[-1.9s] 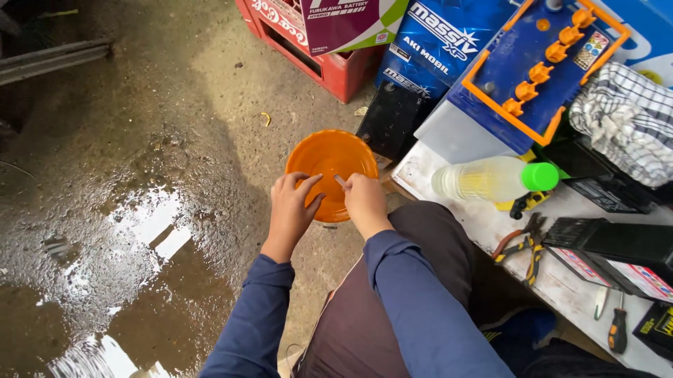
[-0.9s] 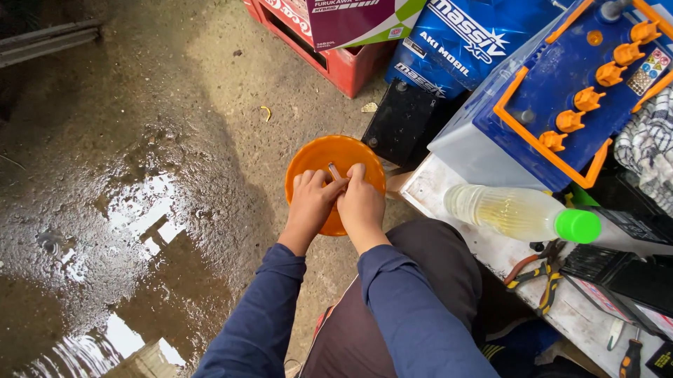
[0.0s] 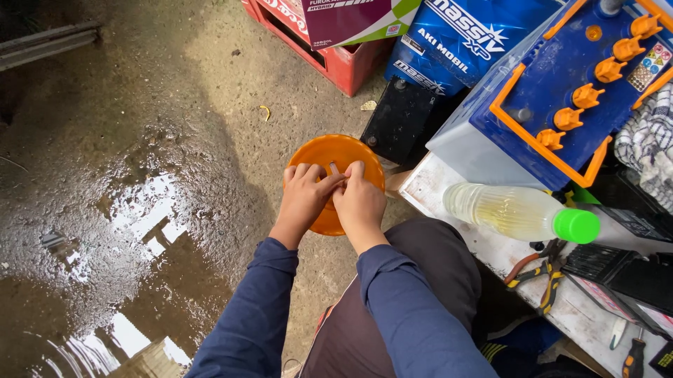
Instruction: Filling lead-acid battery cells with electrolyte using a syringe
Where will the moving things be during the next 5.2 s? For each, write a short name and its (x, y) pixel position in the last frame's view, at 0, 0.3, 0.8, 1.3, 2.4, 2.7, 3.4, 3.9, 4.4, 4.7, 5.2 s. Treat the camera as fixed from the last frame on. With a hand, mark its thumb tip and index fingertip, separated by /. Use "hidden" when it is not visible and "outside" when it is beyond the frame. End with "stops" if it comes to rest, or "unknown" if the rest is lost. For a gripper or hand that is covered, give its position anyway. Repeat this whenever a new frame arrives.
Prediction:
clear plastic syringe: (338, 175) (339, 177) (340, 179) (341, 182) (347, 188) (351, 183) (362, 194) (421, 231) (547, 301) outside outside
left hand: (337, 183)/(339, 179) (336, 184)/(338, 179) (336, 184)/(337, 179) (337, 185)/(338, 180) (338, 186)/(342, 180) (343, 192)/(338, 162) (343, 187)/(348, 181) (404, 227)/(414, 220) (514, 309)/(549, 300) outside outside
right hand: (342, 190)/(350, 177) (341, 188)/(350, 178) (343, 191)/(354, 181) (347, 196)/(357, 184) (353, 206)/(364, 197) (358, 200)/(358, 193) (376, 222)/(379, 204) (401, 242)/(417, 204) (528, 309)/(538, 279) outside outside

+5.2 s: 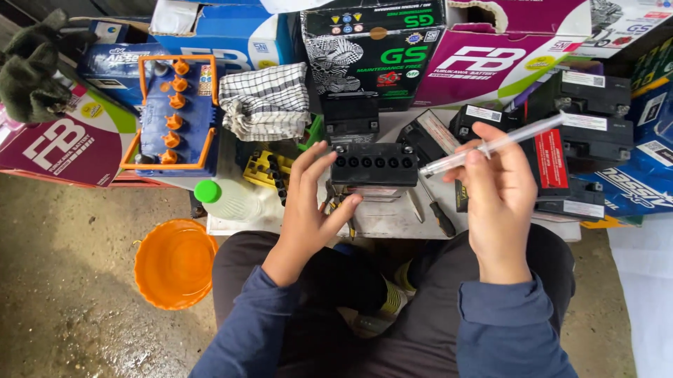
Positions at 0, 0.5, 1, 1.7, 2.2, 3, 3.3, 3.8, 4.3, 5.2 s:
clear plastic syringe: (490, 146) (453, 121) (448, 123) (449, 128) (443, 122) (437, 121) (453, 130) (456, 131) (464, 124) (428, 131)
left hand: (359, 195)/(333, 153) (337, 146)/(359, 134) (326, 146)/(357, 135) (326, 145)/(359, 134) (340, 134)/(362, 133) (349, 111)/(372, 134) (346, 112)/(370, 135) (344, 110)/(369, 130) stops
right hand: (473, 156)/(478, 129) (438, 136)/(437, 110) (433, 138)/(430, 112) (423, 144)/(433, 125) (424, 144)/(422, 116) (418, 145)/(414, 130) (417, 150)/(439, 129) (420, 144)/(438, 127) (429, 138)/(445, 120) (404, 145)/(408, 126)

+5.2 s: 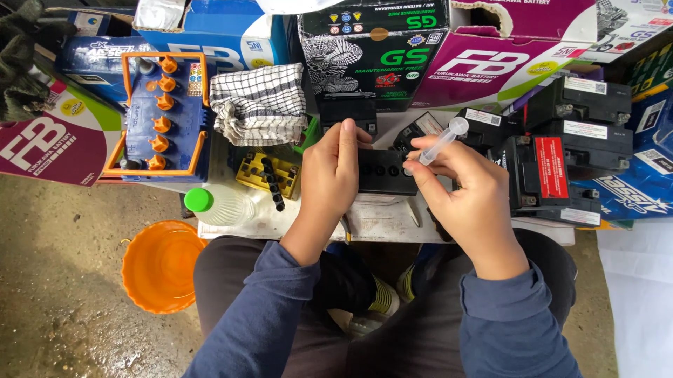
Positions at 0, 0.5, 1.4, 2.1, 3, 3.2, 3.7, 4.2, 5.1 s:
clear plastic syringe: (435, 148) (433, 150) (430, 154) (430, 154) (426, 157) (426, 158) (425, 158) stops
right hand: (410, 160)/(414, 142) (421, 167)/(483, 106) (421, 166)/(445, 123) (421, 165)/(443, 116) (417, 165)/(432, 127) (418, 165)/(429, 128) (420, 164)/(427, 130) (421, 162)/(424, 133) (421, 163)/(421, 138)

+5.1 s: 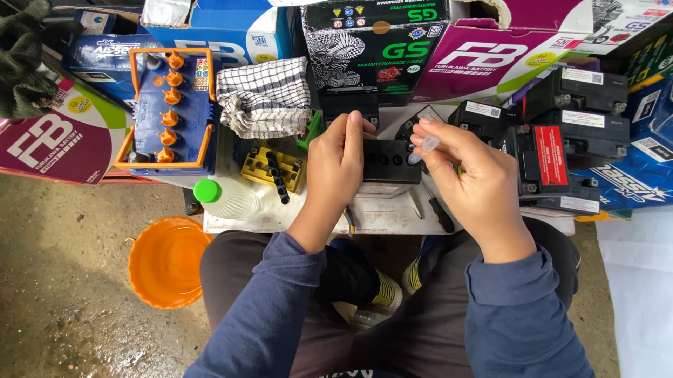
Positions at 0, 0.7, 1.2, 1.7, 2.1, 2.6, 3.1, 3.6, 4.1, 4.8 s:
clear plastic syringe: (425, 147) (425, 149) (438, 143) (440, 136) (404, 149) (288, 223) (183, 273) (172, 276) (183, 256) (175, 250)
left hand: (354, 116)/(373, 134) (354, 116)/(373, 134) (355, 116)/(374, 134) (346, 114)/(367, 115) (340, 156)/(342, 134) (288, 226)/(276, 206) (182, 279)/(156, 265) (143, 307)/(121, 299) (178, 281)/(168, 269) (186, 260)/(180, 248)
right hand: (425, 149)/(425, 125) (427, 148)/(425, 126) (440, 141)/(450, 115) (456, 126)/(472, 94) (410, 147)/(421, 115) (290, 231)/(282, 213) (201, 276)/(189, 267) (182, 279)/(180, 275) (189, 260)/(195, 257) (195, 253)/(198, 249)

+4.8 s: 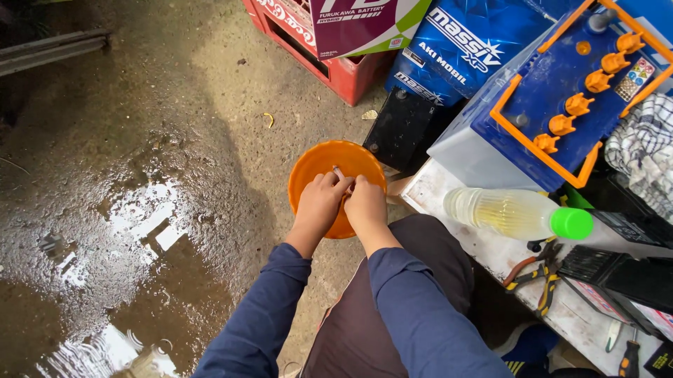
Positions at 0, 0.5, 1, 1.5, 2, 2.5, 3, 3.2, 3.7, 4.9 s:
clear plastic syringe: (341, 176) (342, 176) (340, 179) (341, 180) (342, 183) (344, 185) (348, 192) (350, 192) (356, 203) (475, 239)
left hand: (342, 193)/(350, 182) (344, 191)/(348, 183) (341, 192)/(342, 190) (340, 194)/(341, 194) (339, 194)/(342, 193) (338, 194)/(343, 190) (341, 193)/(343, 193) (342, 195)/(347, 181) (346, 193)/(352, 188) (405, 253)/(393, 233)
right hand: (354, 193)/(357, 191) (349, 191)/(358, 183) (349, 194)/(354, 191) (348, 192)/(351, 198) (350, 202)/(354, 202) (354, 209)/(356, 209) (355, 214)/(358, 214) (356, 214)/(361, 214) (361, 223)/(367, 220) (468, 249)/(455, 234)

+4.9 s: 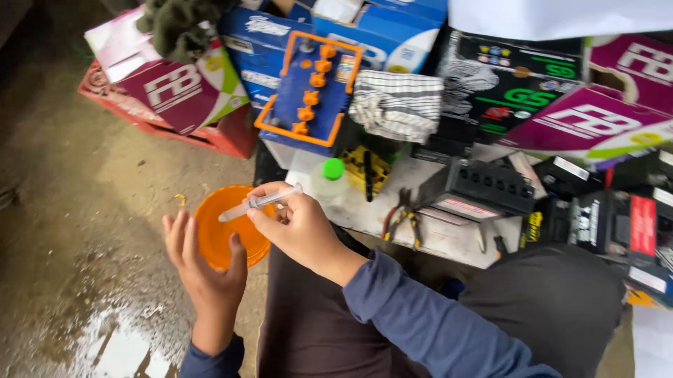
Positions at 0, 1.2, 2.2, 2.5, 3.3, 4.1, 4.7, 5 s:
clear plastic syringe: (260, 203) (595, 171) (576, 169) (568, 171) (582, 171) (576, 169) stops
left hand: (231, 236)/(192, 222) (480, 157)/(498, 158) (469, 148)/(494, 156) (470, 149)/(493, 157) (488, 123)/(496, 145) (490, 207)/(477, 140) (487, 202)/(479, 151) (487, 202)/(477, 151)
right hand: (253, 211)/(247, 206) (570, 183)/(570, 166) (559, 182)/(551, 161) (554, 182)/(550, 163) (551, 188)/(650, 142) (563, 185)/(613, 142) (564, 185)/(605, 143) (564, 185)/(600, 143)

